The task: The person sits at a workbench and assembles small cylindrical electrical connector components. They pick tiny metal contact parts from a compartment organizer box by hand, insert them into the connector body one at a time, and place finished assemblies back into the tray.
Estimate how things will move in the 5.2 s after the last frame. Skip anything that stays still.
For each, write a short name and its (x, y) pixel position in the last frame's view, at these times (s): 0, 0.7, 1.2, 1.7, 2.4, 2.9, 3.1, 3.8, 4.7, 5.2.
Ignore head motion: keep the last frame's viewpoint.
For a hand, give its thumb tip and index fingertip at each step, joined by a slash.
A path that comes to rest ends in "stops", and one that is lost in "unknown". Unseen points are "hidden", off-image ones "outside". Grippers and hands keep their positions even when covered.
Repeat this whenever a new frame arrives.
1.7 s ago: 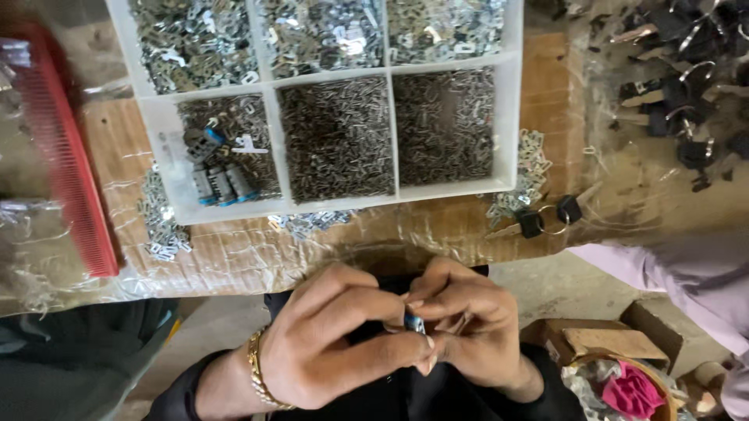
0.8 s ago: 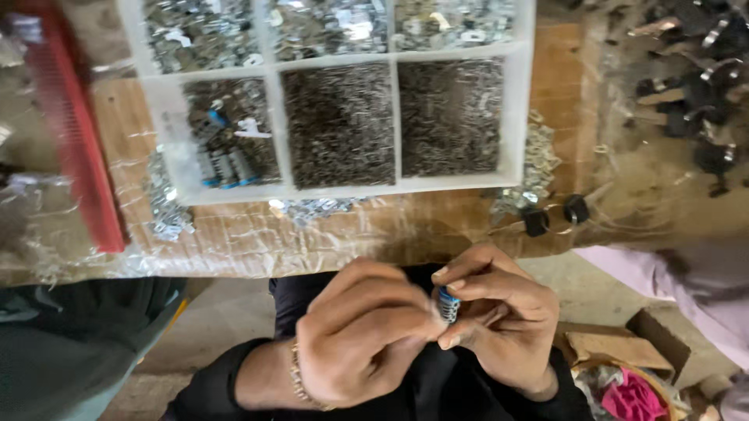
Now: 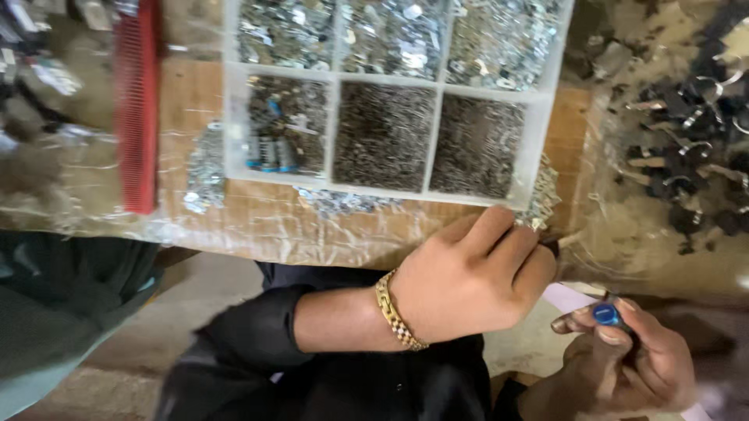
small grey lock cylinder with blue cap: (606, 315) (396, 294) (385, 350) hidden hidden hidden hidden hidden hidden hidden
pair of black-headed keys on a ring: (550, 250) (332, 314) (322, 342) hidden hidden hidden hidden hidden hidden hidden
small grey lock cylinder with blue cap: (269, 113) (269, 113) (269, 113) (269, 113) (464, 102) (443, 133) (440, 133) (441, 135) (434, 156) (437, 144)
left hand: (524, 274)/(535, 257) (353, 307)/(333, 290) (356, 342)/(342, 318) (311, 215)/(306, 192) (369, 161)/(359, 138) (393, 151)/(383, 130) (401, 146)/(395, 128) (402, 143)/(392, 120) (404, 146)/(386, 141) (399, 149)/(377, 149)
right hand: (594, 329)/(612, 309) (401, 296)/(408, 282) (395, 332)/(392, 324) (414, 373)/(423, 325) (471, 83)/(460, 58) (434, 148)/(450, 95) (433, 146)/(447, 98) (444, 147)/(460, 107) (434, 165)/(451, 136) (420, 150)/(428, 130)

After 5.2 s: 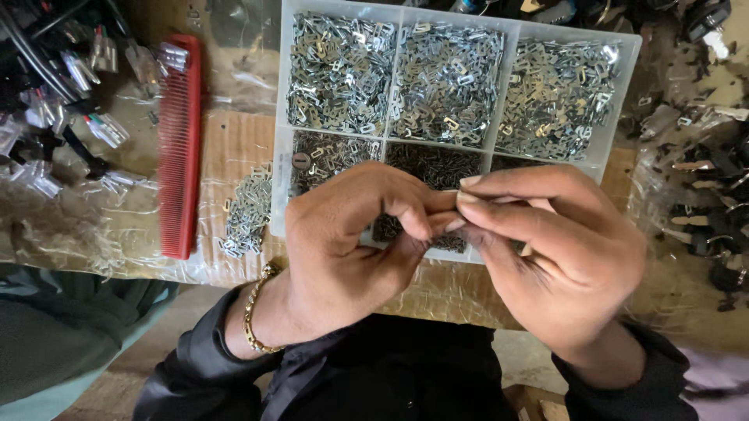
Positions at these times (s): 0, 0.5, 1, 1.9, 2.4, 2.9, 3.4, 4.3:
small grey lock cylinder with blue cap: (480, 203) (484, 192) (476, 205) (482, 215) (500, 188) (487, 196) stops
left hand: (447, 215)/(426, 218) (453, 206)/(451, 192) (461, 220)/(446, 203) (452, 232)/(444, 224) (454, 199)/(439, 186) (456, 212)/(453, 199) (455, 211)/(443, 193) (446, 207)/(439, 195)
right hand: (462, 208)/(474, 194) (481, 207)/(504, 165) (484, 203)/(496, 174) (478, 226)/(501, 203) (491, 206)/(518, 164) (488, 212)/(513, 176) (486, 200)/(507, 170) (490, 210)/(516, 175)

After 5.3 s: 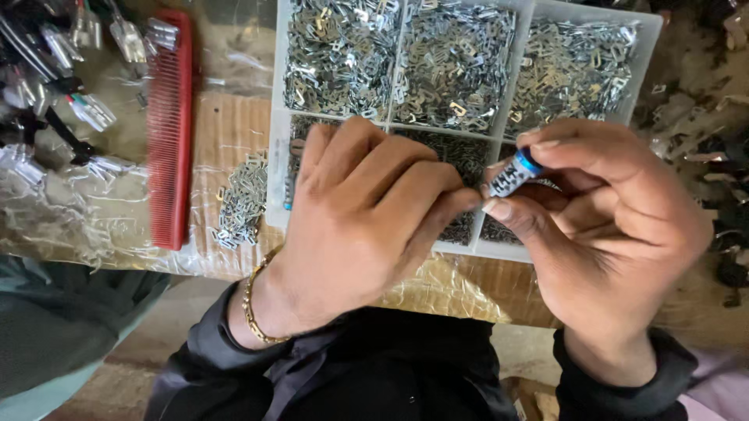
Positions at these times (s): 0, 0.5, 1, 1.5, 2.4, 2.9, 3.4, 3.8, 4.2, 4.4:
small grey lock cylinder with blue cap: (513, 174) (507, 182) (511, 177) (496, 196) (499, 190) (497, 186) (605, 294) (483, 350) (496, 343) (479, 350)
left hand: (463, 196)/(446, 182) (465, 190)/(443, 177) (465, 201)/(466, 181) (452, 207)/(453, 188) (457, 214)/(457, 194) (460, 204)/(446, 181) (424, 258)/(447, 235) outside outside (709, 210)/outside
right hand: (503, 197)/(543, 144) (499, 195)/(534, 157) (502, 192)/(541, 156) (495, 206)/(526, 174) (498, 200)/(528, 170) (496, 204)/(521, 161) (585, 318)/(634, 273) (478, 359)/(500, 346) (485, 360)/(507, 348) (469, 361)/(489, 350)

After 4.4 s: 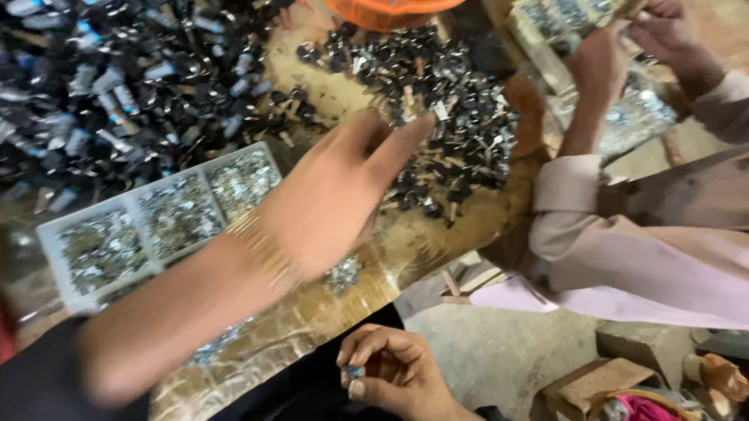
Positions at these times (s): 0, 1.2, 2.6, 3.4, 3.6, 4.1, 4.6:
small grey lock cylinder with blue cap: (355, 372) (395, 362) (354, 382) (336, 380) (333, 393) (338, 376) (371, 362)
left hand: (356, 200)/(403, 142) outside (288, 383)/(263, 353) (269, 381)/(248, 343) (266, 420)/(263, 383) outside/(254, 398) (251, 388)/(273, 360)
right hand: (355, 387)/(359, 365) (401, 375)/(400, 352) (368, 408)/(359, 363) (329, 388)/(319, 351) (333, 415)/(329, 370) (342, 394)/(341, 360) (377, 390)/(373, 349)

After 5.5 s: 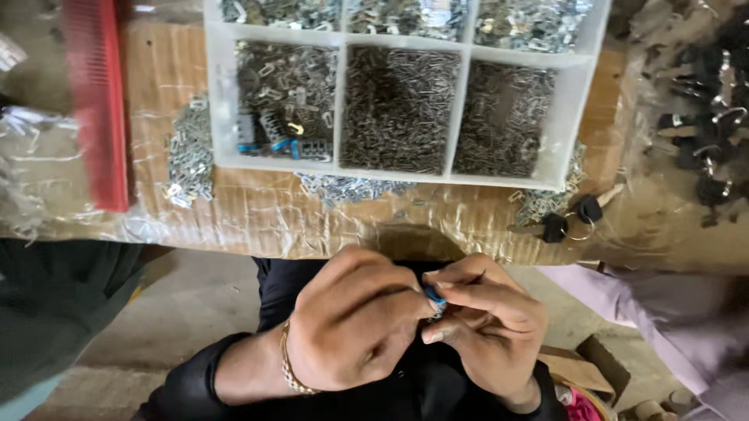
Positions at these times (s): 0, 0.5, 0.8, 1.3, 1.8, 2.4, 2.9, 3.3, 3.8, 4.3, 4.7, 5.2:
small grey lock cylinder with blue cap: (434, 301) (411, 334) (396, 357) (436, 316) (437, 301) (510, 312) (516, 318) (485, 311) (455, 298) (526, 322) (456, 306) (425, 292)
left hand: (426, 308)/(431, 294) (350, 360)/(366, 339) (391, 359)/(375, 326) (332, 272)/(345, 261) (425, 308)/(425, 302) (494, 275)/(511, 220) (474, 266)/(481, 215) (395, 313)/(413, 292) (440, 313)/(449, 306) (488, 260)/(505, 209) (345, 261)/(355, 247) (389, 310)/(395, 291)
right hand: (433, 319)/(441, 285) (375, 355)/(370, 323) (392, 378)/(388, 340) (431, 338)/(446, 297) (429, 326)/(444, 285) (500, 339)/(521, 297) (513, 350)/(528, 305) (473, 336)/(501, 295) (448, 321)/(463, 286) (519, 348)/(542, 309) (448, 333)/(469, 282) (417, 320)/(427, 280)

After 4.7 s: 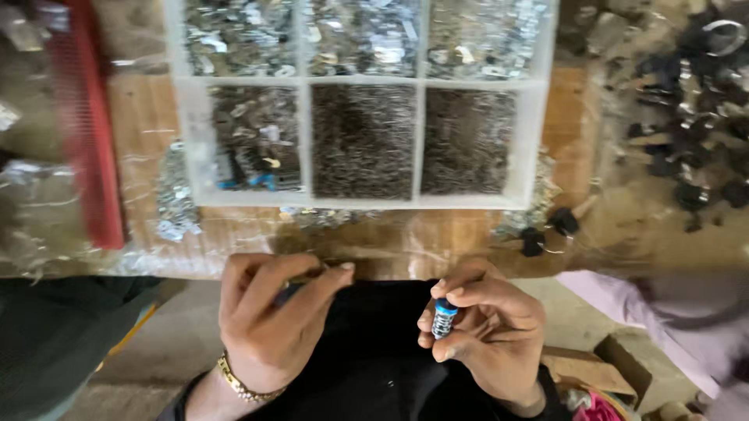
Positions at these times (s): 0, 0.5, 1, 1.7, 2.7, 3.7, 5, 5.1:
small grey lock cylinder with blue cap: (444, 319) (414, 306) (392, 327) (396, 319) (450, 332) (434, 352) hidden hidden
left hand: (333, 280)/(341, 267) (374, 328)/(375, 311) (266, 247)/(213, 202) (287, 268)/(229, 210) (407, 322)/(400, 285) (425, 367)/(438, 317) (340, 390)/(345, 388) (303, 388)/(322, 380)
right hand: (437, 347)/(454, 296) (408, 334)/(416, 294) (399, 351)/(397, 305) (398, 353)/(398, 305) (448, 361)/(454, 314) (455, 372)/(441, 334) (412, 346)/(388, 323) (396, 364)/(379, 321)

